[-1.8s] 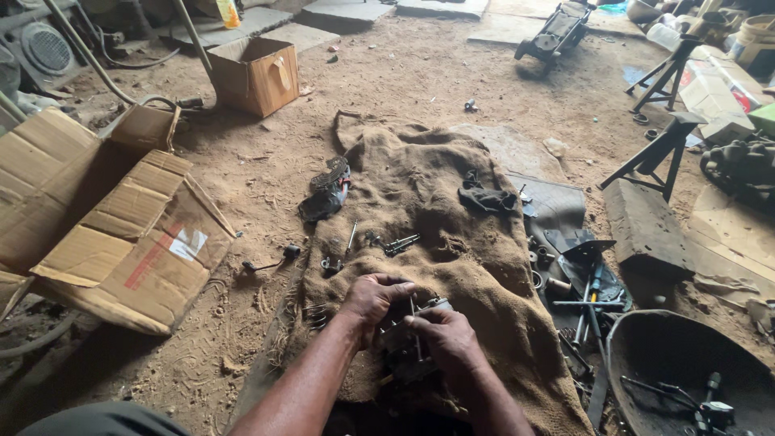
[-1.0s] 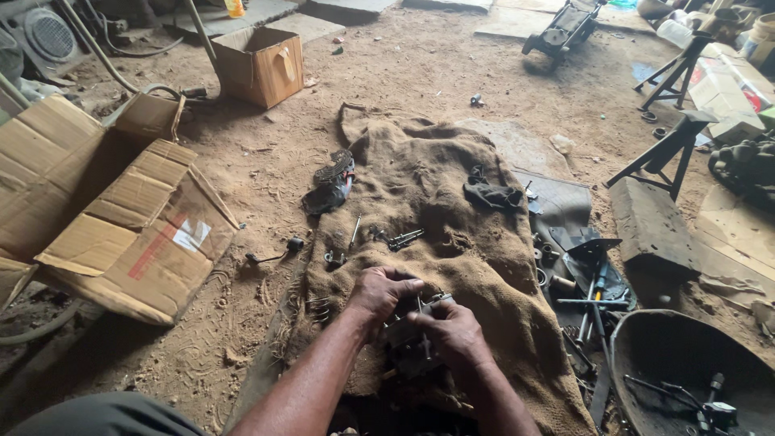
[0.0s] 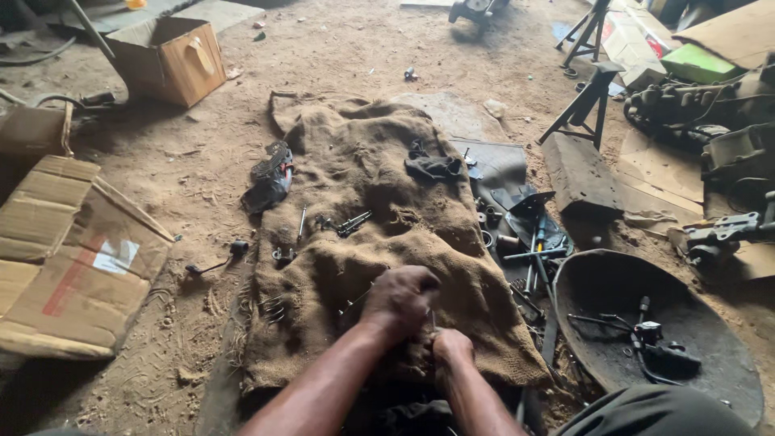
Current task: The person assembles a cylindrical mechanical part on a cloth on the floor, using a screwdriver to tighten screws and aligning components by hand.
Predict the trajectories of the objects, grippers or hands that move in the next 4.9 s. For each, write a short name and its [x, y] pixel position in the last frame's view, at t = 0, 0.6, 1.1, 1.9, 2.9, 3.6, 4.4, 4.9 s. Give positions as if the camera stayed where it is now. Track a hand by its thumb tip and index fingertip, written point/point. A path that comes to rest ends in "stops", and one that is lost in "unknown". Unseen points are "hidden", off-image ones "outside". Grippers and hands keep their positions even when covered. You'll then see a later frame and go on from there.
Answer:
cylindrical metal housing: [378, 327] [378, 305] [363, 296] [363, 292] [388, 312] [387, 313] [384, 326] [390, 334]
long thin metal bolt: [434, 320] [420, 314] [391, 298] [406, 305] [425, 301] [428, 334] [422, 337] hidden
left hand: [434, 291]/[435, 288] [376, 256]/[374, 252] [352, 245]/[351, 243] [347, 240]/[347, 241] [397, 278]/[397, 276] [407, 316]/[407, 312] [399, 345]/[393, 341] [371, 284]/[368, 280]
right hand: [436, 332]/[434, 325] [421, 323]/[419, 317] [398, 309]/[395, 302] [413, 320]/[411, 310] [433, 307]/[430, 299] [443, 333]/[443, 338] [426, 332]/[429, 331] [427, 342]/[429, 335]

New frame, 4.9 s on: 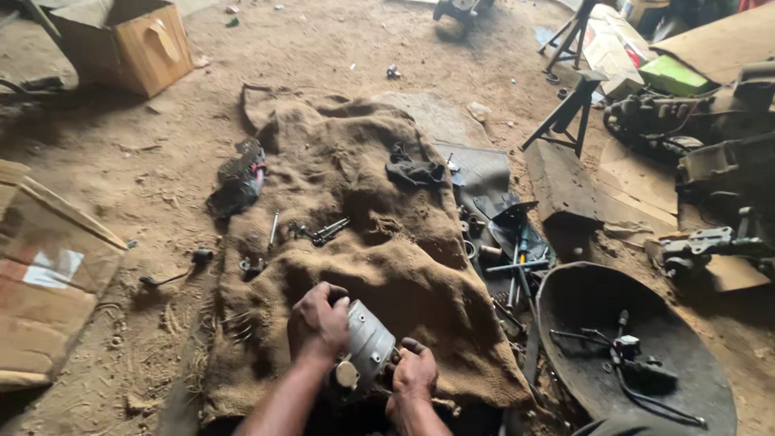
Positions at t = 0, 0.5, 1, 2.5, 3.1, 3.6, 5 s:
left hand: [342, 298]/[339, 293] [345, 305]/[341, 301] [337, 312]/[336, 312] [344, 299]/[338, 302] [336, 297]/[337, 303] [339, 303]/[342, 302] [347, 299]/[343, 302]
right hand: [402, 350]/[404, 342] [404, 344]/[405, 339] [409, 358]/[406, 370] [399, 346]/[400, 359] [398, 351]/[398, 363] [403, 345]/[398, 352] [396, 343]/[390, 348]

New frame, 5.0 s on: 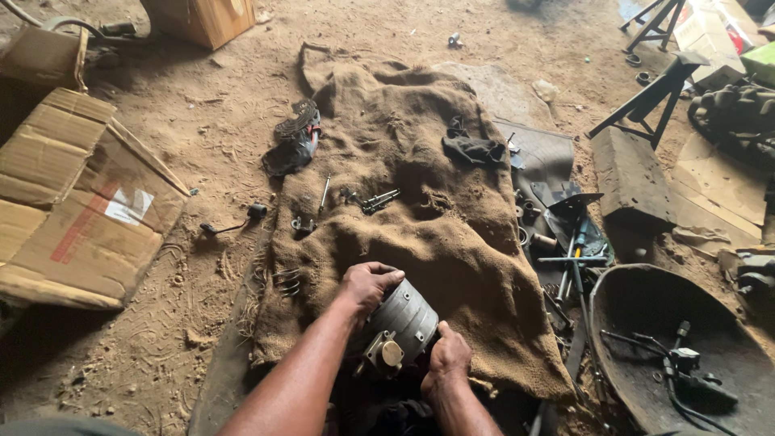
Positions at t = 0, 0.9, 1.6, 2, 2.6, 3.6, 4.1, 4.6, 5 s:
cylindrical metal housing: [401, 325] [399, 272] [396, 273] stops
left hand: [403, 274]/[398, 276] [378, 230]/[379, 233] [367, 242]/[369, 243] [363, 244]/[364, 246] [363, 244]/[368, 246] [363, 244]/[360, 252] [363, 248]/[368, 242] stops
right hand: [444, 324]/[437, 328] [442, 256]/[435, 266] [436, 260]/[432, 268] [435, 261]/[423, 273] [428, 265]/[427, 268] [425, 259]/[422, 276] [438, 255]/[430, 271] [431, 252]/[428, 263] [429, 258]/[427, 261]

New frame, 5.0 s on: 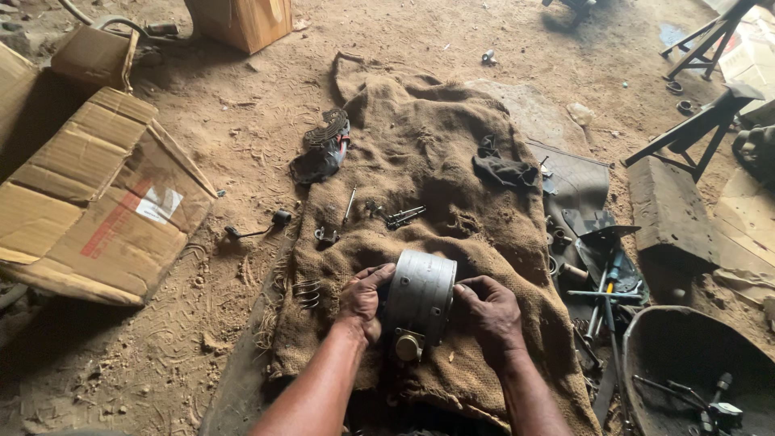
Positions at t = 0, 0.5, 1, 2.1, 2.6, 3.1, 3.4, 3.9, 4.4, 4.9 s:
cylindrical metal housing: [419, 297] [420, 298] [423, 294] [423, 295] [423, 295] [420, 298] [426, 294] [437, 333] [462, 331] [466, 331]
left hand: [394, 267]/[395, 269] [386, 269]/[395, 265] [388, 266]/[398, 260] [397, 267]/[388, 273] [392, 270]/[400, 258] [392, 261]/[387, 272] [412, 252]/[405, 264] [485, 305]/[485, 290] [461, 340]/[471, 315] [449, 327]/[415, 305]
right hand: [459, 286]/[456, 289] [464, 281]/[450, 296] [463, 283]/[460, 283] [460, 282]/[456, 293] [461, 279]/[457, 290] [460, 285]/[455, 302] [454, 306]/[442, 313] [391, 342]/[380, 332] [414, 355]/[406, 355] [495, 348]/[505, 336]

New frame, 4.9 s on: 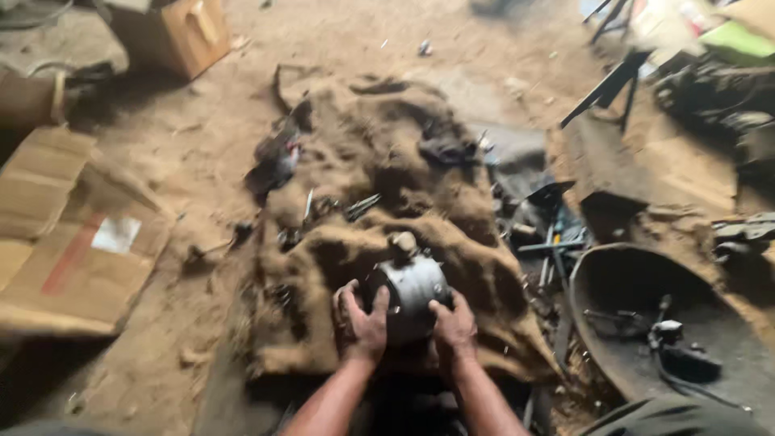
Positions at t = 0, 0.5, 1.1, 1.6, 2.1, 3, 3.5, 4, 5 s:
cylindrical metal housing: [407, 296] [332, 271] [348, 268] stops
left hand: [386, 293]/[356, 281] [346, 271]/[273, 280] [366, 267]/[291, 258] [370, 278]/[296, 245] [364, 293]/[299, 250] [366, 288]/[299, 246] [365, 290]/[296, 246] [363, 298]/[296, 248] [366, 280]/[297, 250]
right hand: [436, 306]/[445, 294] [352, 308]/[353, 270] [480, 327]/[483, 321] [478, 350]/[481, 352] [445, 299]/[447, 294] [451, 316]/[456, 316] [438, 305]/[444, 307] [371, 262]/[368, 262] [357, 262]/[360, 257]

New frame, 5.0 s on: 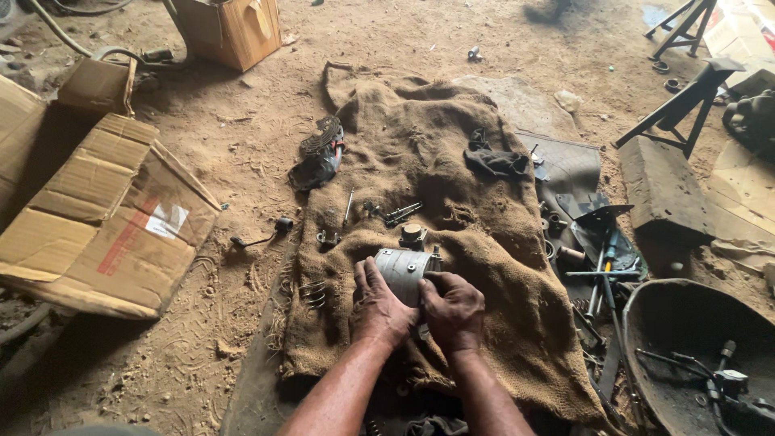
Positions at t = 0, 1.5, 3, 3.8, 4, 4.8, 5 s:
left hand: [430, 296]/[361, 255] [429, 313]/[359, 259] [434, 302]/[363, 259] [432, 314]/[362, 263] [432, 319]/[363, 262] [435, 307]/[361, 260] [436, 318]/[364, 259]
right hand: [424, 277]/[426, 272] [429, 282]/[428, 276] [424, 276]/[431, 308] [424, 273]/[429, 308] [423, 278]/[429, 291] [423, 273]/[430, 311] [433, 268]/[433, 290]

